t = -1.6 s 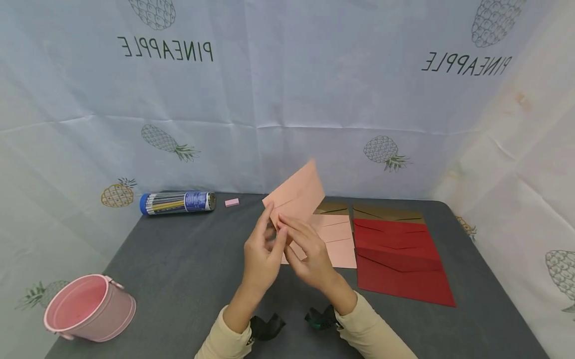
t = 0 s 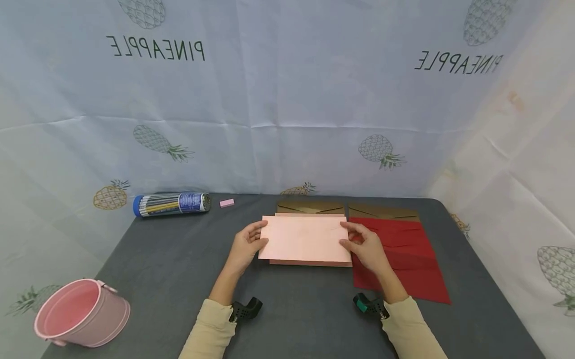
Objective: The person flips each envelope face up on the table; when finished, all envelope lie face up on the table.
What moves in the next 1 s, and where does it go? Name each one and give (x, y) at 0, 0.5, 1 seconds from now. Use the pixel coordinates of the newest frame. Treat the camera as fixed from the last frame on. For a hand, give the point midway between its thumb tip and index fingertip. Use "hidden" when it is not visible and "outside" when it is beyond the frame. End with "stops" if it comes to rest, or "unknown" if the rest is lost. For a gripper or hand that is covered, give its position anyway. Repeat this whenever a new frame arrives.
pink envelope: (305, 238) (312, 265) (311, 266)
left hand: (266, 233) (273, 260) (273, 262)
right hand: (343, 234) (348, 262) (346, 261)

